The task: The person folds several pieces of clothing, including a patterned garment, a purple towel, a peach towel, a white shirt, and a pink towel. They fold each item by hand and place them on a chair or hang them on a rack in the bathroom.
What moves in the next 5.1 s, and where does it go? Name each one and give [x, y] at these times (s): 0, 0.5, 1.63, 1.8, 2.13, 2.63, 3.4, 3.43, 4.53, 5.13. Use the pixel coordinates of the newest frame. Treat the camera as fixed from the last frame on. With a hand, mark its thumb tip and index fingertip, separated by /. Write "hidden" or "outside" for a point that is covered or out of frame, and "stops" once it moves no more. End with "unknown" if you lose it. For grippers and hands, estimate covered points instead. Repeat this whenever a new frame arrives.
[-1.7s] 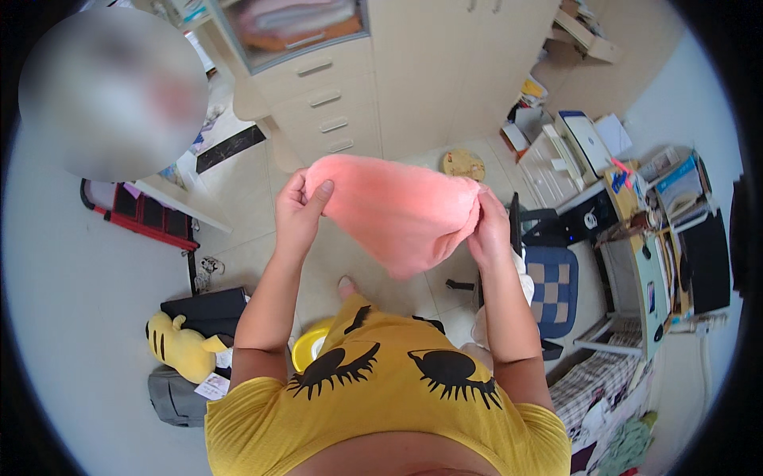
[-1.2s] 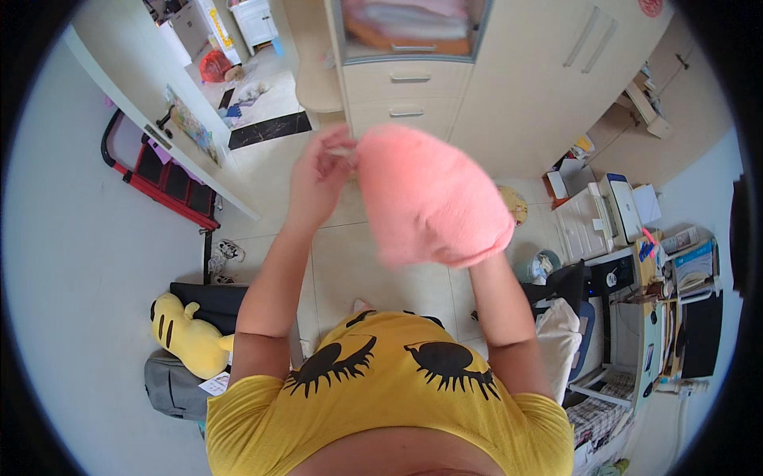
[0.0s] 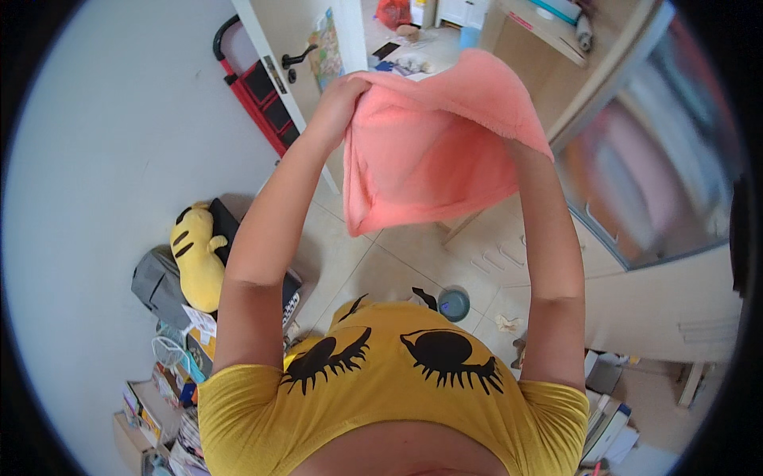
peach fleece hair towel: [441, 143] [403, 70] [434, 28] [435, 28] [435, 20] outside outside outside outside outside
left hand: [365, 81]/[381, 83] [351, 67]/[361, 64] [413, 30]/[416, 28] [421, 29]/[423, 27] [423, 13]/[425, 9] outside outside outside outside outside
right hand: [458, 84]/[476, 86] [406, 33]/[412, 38] [417, 5]/[416, 11] [419, 11]/[417, 14] [427, 19]/[429, 22] outside [485, 10]/[485, 14] [486, 9]/[486, 12] outside [499, 3]/[499, 3]

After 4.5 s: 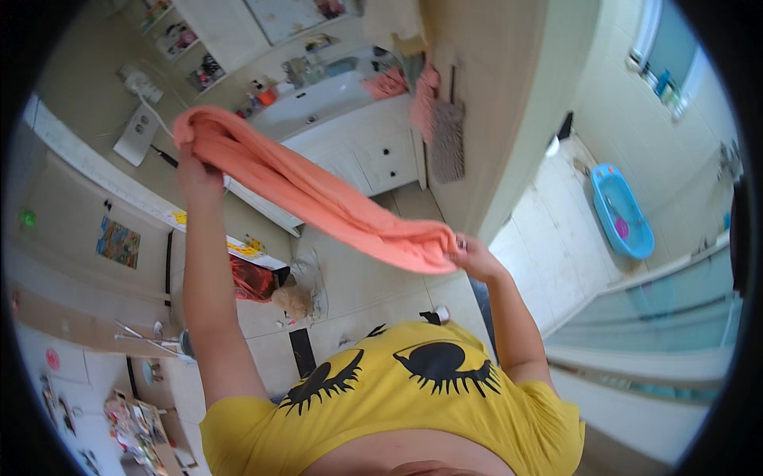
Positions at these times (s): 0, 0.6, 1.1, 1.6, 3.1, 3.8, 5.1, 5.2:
peach fleece hair towel: [316, 196] [289, 145] [275, 114] [274, 80] [328, 48] [347, 36] outside outside
left hand: [188, 133]/[197, 122] [219, 92]/[229, 89] [242, 67]/[248, 70] [277, 72]/[271, 63] [332, 30]/[325, 17] [353, 16]/[357, 9] outside outside
right hand: [445, 258]/[445, 248] [413, 234]/[408, 225] [363, 189]/[375, 175] [270, 99]/[286, 58] [337, 33]/[338, 35] [337, 10]/[343, 11] outside outside

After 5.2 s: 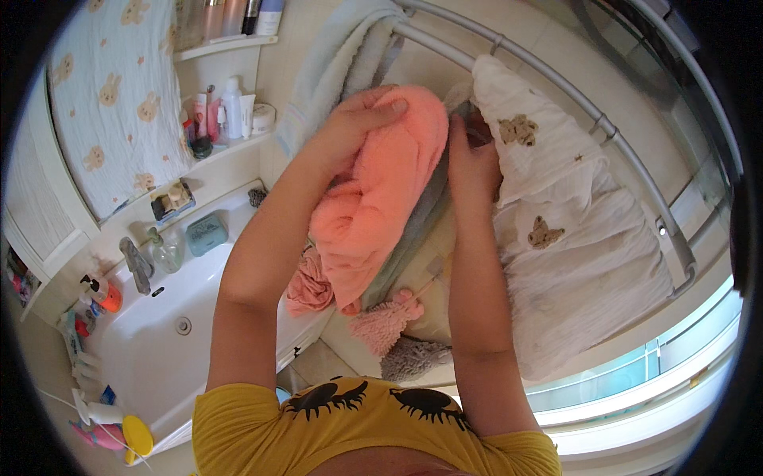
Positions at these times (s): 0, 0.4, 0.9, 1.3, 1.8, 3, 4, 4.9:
peach fleece hair towel: [376, 196] [378, 189] [401, 173] [398, 176] [384, 197] [381, 201] [380, 264] [380, 264]
white bear-print cloth: [539, 149] [539, 149] [539, 149] [539, 149] [539, 149] [539, 149] [539, 149] [388, 286]
left hand: [401, 103]/[415, 99] [422, 84]/[436, 82] [474, 56]/[483, 52] [472, 50]/[471, 54] [451, 86]/[455, 83] [349, 212]/[359, 188] [357, 238]/[347, 206] [287, 229]/[301, 213]
right hand: [456, 111]/[465, 115] [464, 87]/[460, 82] [488, 98]/[469, 105] [478, 91]/[469, 88] [482, 98]/[454, 86] [408, 209]/[402, 193] [371, 344]/[371, 333] [407, 345]/[423, 258]

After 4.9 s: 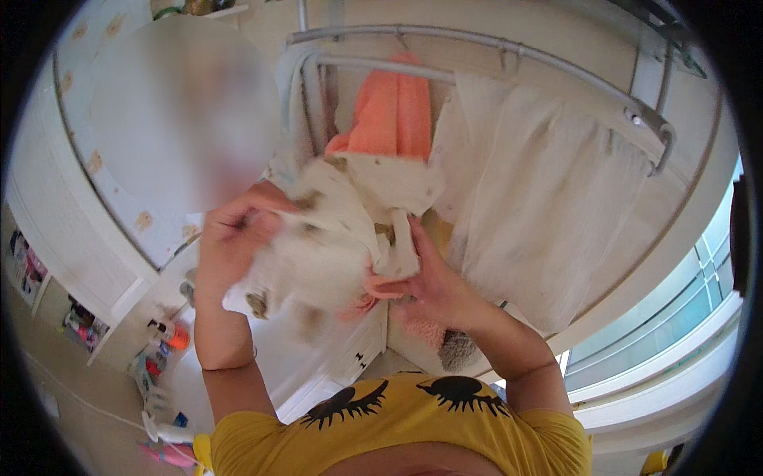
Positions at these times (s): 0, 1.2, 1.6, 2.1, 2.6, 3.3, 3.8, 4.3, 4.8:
white bear-print cloth: [340, 238] [325, 158] [378, 155] [397, 146] stops
crumpled pink cloth: [358, 306] [358, 306] [358, 306] [358, 306] [358, 306] [358, 306] [341, 286] [341, 273] [312, 335]
left hand: [268, 217]/[277, 205] [335, 20]/outside [483, 55]/[451, 72] [412, 57]/[404, 58] [428, 87]/[434, 60] [340, 238]/[327, 210] [365, 307]/[351, 280] [335, 291]/[329, 274] [308, 357]/[291, 338]
right hand: [394, 298]/[399, 224] [402, 205]/[419, 151] [404, 163]/[440, 125] [428, 153]/[430, 137] [422, 217]/[421, 200] [426, 345]/[421, 332] [422, 361]/[420, 351] [447, 361]/[444, 353] [442, 386]/[444, 355]

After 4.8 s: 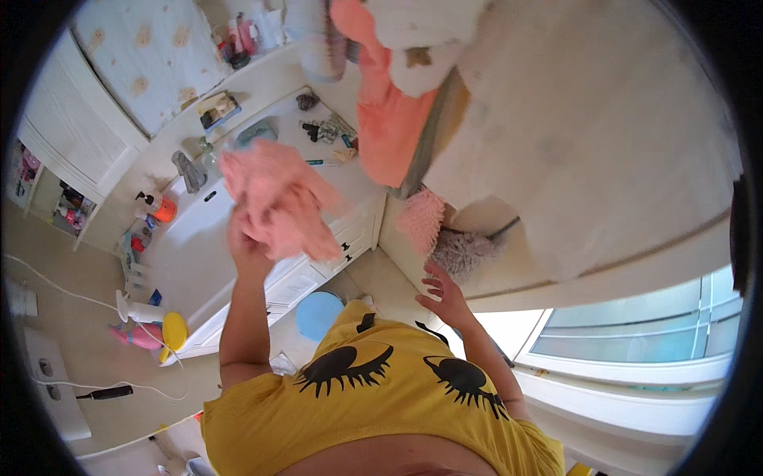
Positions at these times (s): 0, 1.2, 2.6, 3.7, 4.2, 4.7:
crumpled pink cloth: [280, 200] [541, 387] [581, 391] outside outside outside
left hand: [275, 229]/[261, 204] [529, 350]/[538, 345] [558, 333]/[558, 329] outside outside outside
right hand: [418, 299]/[430, 264] [560, 384]/[562, 381] [596, 388]/[595, 389] outside outside outside

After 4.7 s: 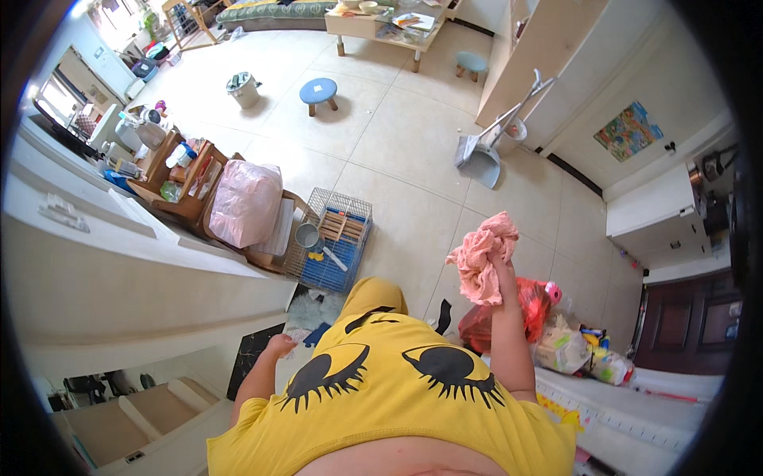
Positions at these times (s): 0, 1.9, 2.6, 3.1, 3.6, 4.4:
crumpled pink cloth: [483, 257] outside outside outside [207, 2] [167, 17]
right hand: [489, 246]/[489, 233] outside outside outside [206, 1]/[205, 3] [166, 17]/[166, 18]

